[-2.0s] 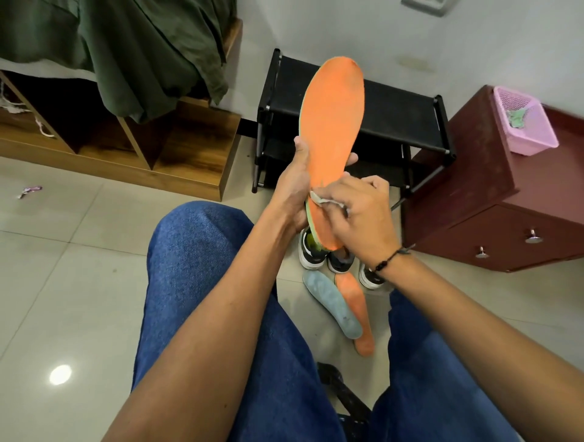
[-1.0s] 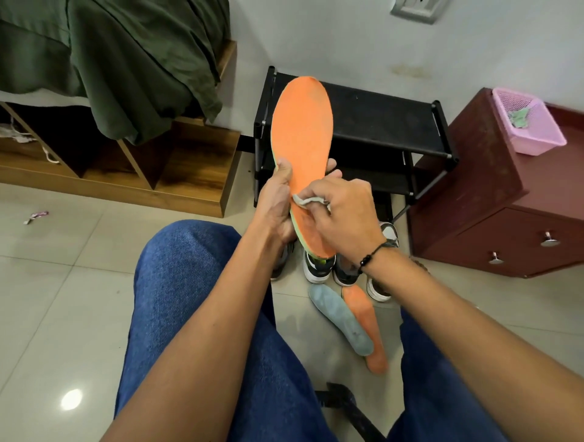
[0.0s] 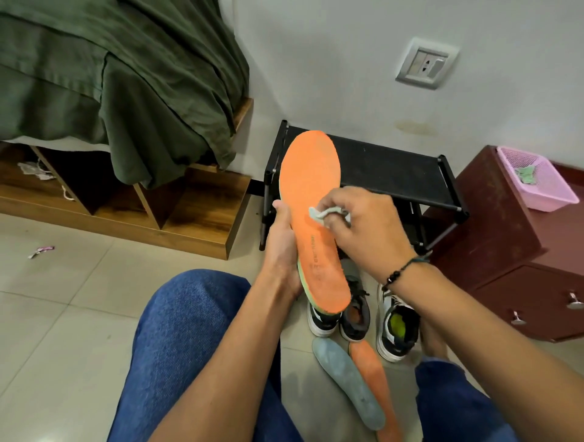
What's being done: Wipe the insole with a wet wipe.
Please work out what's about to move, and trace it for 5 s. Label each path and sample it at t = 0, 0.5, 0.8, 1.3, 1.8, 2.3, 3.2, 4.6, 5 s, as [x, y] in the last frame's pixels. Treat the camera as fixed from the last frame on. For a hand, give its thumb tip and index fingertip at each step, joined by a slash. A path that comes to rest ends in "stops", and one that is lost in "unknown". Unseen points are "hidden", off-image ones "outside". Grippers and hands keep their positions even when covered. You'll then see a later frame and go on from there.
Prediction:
orange insole: [313, 219] [304, 214] [314, 210] [302, 208] [309, 202] [299, 216] [312, 181] [314, 186] [294, 179]
crumpled pale green wet wipe: [328, 213] [307, 255] [329, 215] [302, 268] [300, 215] [310, 281] [305, 239] [340, 213] [315, 250]
left hand: [279, 199]/[330, 205] [270, 197]/[333, 206] [280, 193]/[335, 202] [268, 194]/[332, 202] [281, 193]/[323, 199] [265, 196]/[322, 201] [280, 198]/[334, 211] [285, 188]/[327, 202] [268, 199]/[320, 205]
right hand: [327, 215]/[315, 215] [303, 255]/[295, 259] [322, 214]/[314, 218] [300, 263]/[290, 271] [304, 214]/[286, 214] [303, 277]/[287, 274] [309, 228]/[302, 238] [337, 211]/[323, 209] [315, 246]/[297, 245]

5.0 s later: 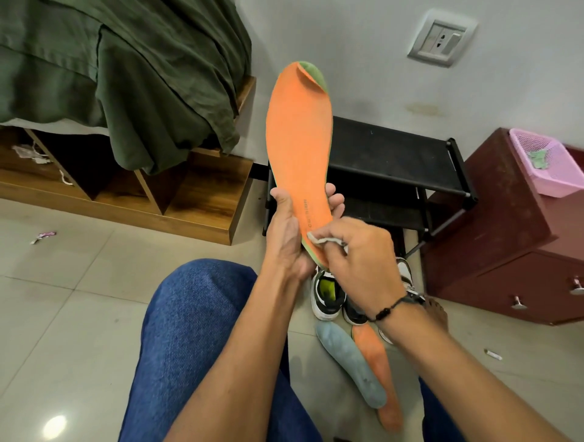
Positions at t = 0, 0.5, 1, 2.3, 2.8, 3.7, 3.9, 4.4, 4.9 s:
orange insole: [304, 166] [311, 161] [301, 162] [307, 174] [310, 174] [304, 171] [295, 170] [308, 176] [293, 180]
crumpled pale green wet wipe: [327, 241] [340, 215] [332, 230] [311, 239] [345, 218] [341, 218] [320, 232] [341, 223] [322, 249]
left hand: [277, 187]/[331, 193] [284, 179]/[348, 187] [268, 173]/[337, 181] [276, 181]/[338, 195] [279, 176]/[342, 189] [271, 175]/[339, 188] [265, 178]/[330, 183] [274, 178]/[337, 192] [263, 185]/[322, 187]
right hand: [328, 237]/[309, 235] [345, 213]/[330, 212] [318, 220]/[308, 217] [313, 235]/[294, 233] [347, 209]/[328, 208] [336, 206]/[323, 200] [333, 225]/[312, 227] [339, 214]/[324, 201] [325, 245]/[309, 240]

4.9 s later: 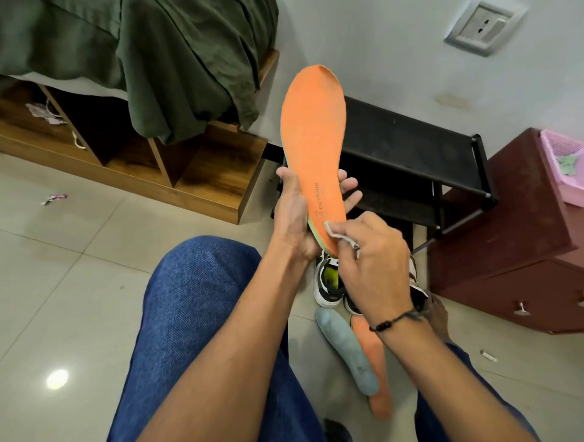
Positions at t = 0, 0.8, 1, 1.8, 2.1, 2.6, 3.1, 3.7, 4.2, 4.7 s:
orange insole: [317, 162] [323, 155] [318, 156] [326, 163] [339, 161] [336, 174] [335, 196] [335, 205] [338, 251] [344, 288]
crumpled pale green wet wipe: [340, 236] [333, 219] [330, 233] [329, 226] [360, 148] [335, 210] [371, 214] [333, 222] [396, 303] [397, 394]
left hand: [284, 164]/[346, 172] [289, 161]/[353, 174] [285, 157]/[344, 163] [291, 165]/[351, 177] [308, 166]/[356, 168] [308, 175]/[352, 187] [296, 159]/[359, 171] [303, 167]/[350, 181] [306, 225]/[366, 241] [318, 275]/[378, 299]
right hand: [345, 232]/[327, 226] [339, 211]/[320, 212] [323, 226]/[308, 219] [329, 221]/[307, 218] [365, 149]/[349, 144] [334, 205]/[315, 204] [356, 208]/[349, 200] [338, 223]/[317, 218] [384, 299]/[382, 293] [388, 388]/[387, 384]

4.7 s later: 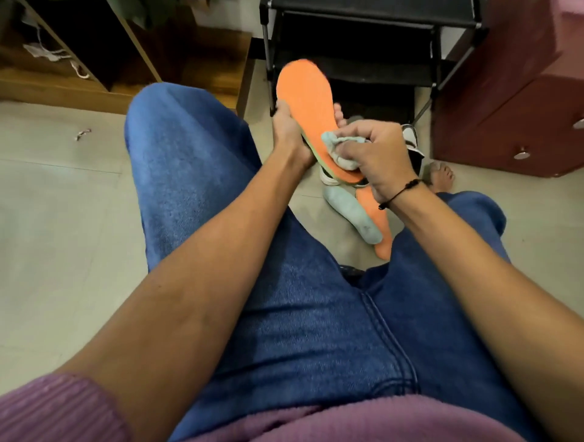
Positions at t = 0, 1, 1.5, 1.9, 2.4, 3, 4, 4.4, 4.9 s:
orange insole: [317, 119] [308, 215] stops
crumpled pale green wet wipe: [339, 148] [319, 212] [314, 217] [344, 204] [350, 209] [360, 179] [355, 63] outside outside
pale blue-green insole: [354, 214] [354, 214] [354, 214] [354, 214] [348, 213] [356, 183] [346, 82] [335, 76] [310, 78]
left hand: [285, 96]/[334, 104] [311, 217]/[312, 218] [303, 223]/[302, 226] [322, 212]/[324, 209] [341, 211]/[344, 207] [343, 179]/[351, 175] outside outside outside
right hand: [335, 149]/[329, 138] [313, 213]/[312, 213] [312, 216]/[311, 216] [342, 201]/[346, 202] [349, 204]/[354, 206] [365, 174]/[363, 175] [354, 66]/[352, 64] outside outside

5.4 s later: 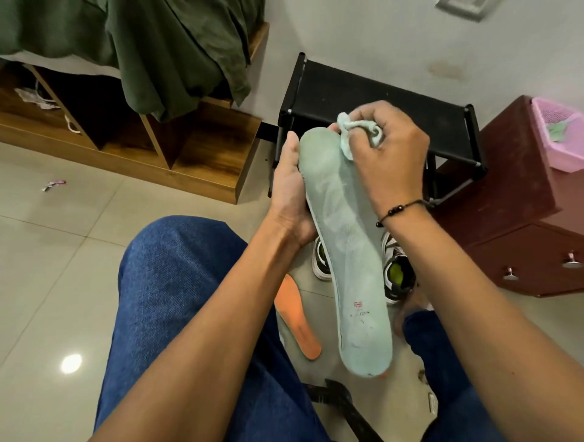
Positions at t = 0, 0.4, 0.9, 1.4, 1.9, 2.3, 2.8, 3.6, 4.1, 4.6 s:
crumpled pale green wet wipe: [357, 130] [314, 176] [343, 147] [315, 219] [327, 159] [310, 218] [317, 195] [322, 175] [323, 146] [302, 170]
pale blue-green insole: [348, 246] [335, 261] [343, 261] [334, 265] [337, 265] [334, 268] [344, 262] [351, 262] [345, 258] [342, 261]
left hand: [298, 137]/[350, 139] [294, 145]/[342, 146] [305, 146]/[354, 154] [295, 154]/[338, 152] [303, 152]/[351, 161] [296, 156]/[336, 156] [298, 153]/[340, 159] [307, 152]/[346, 166] [301, 155]/[337, 163] [293, 156]/[337, 159]
right hand: [359, 126]/[347, 123] [311, 168]/[305, 166] [348, 141]/[333, 130] [307, 209]/[300, 210] [331, 159]/[320, 158] [307, 214]/[303, 215] [311, 189]/[307, 189] [321, 175]/[315, 172] [328, 139]/[329, 138] [298, 167]/[301, 165]

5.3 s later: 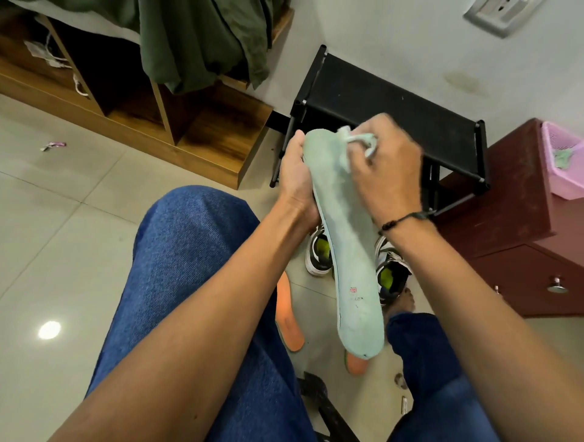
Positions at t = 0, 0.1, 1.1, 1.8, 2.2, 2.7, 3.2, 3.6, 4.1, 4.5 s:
crumpled pale green wet wipe: [357, 141] [326, 166] [407, 159] [389, 171] [395, 190] [371, 154] [390, 173] [383, 151] [427, 151] [380, 188]
pale blue-green insole: [349, 241] [356, 244] [427, 250] [390, 255] [382, 244] [381, 248] [381, 230] [375, 238] [379, 238] [372, 241]
left hand: [305, 135]/[341, 145] [310, 133]/[349, 143] [375, 126]/[425, 139] [365, 129]/[411, 146] [361, 122]/[405, 138] [359, 126]/[408, 138] [377, 118]/[427, 158] [369, 127]/[414, 147] [375, 131]/[415, 151] [364, 133]/[402, 156]
right hand: [354, 137]/[352, 141] [325, 160]/[324, 164] [419, 152]/[419, 154] [386, 170]/[374, 166] [376, 191]/[372, 184] [377, 149]/[366, 151] [390, 168]/[384, 168] [386, 142]/[380, 145] [424, 149]/[417, 145] [379, 186]/[372, 184]

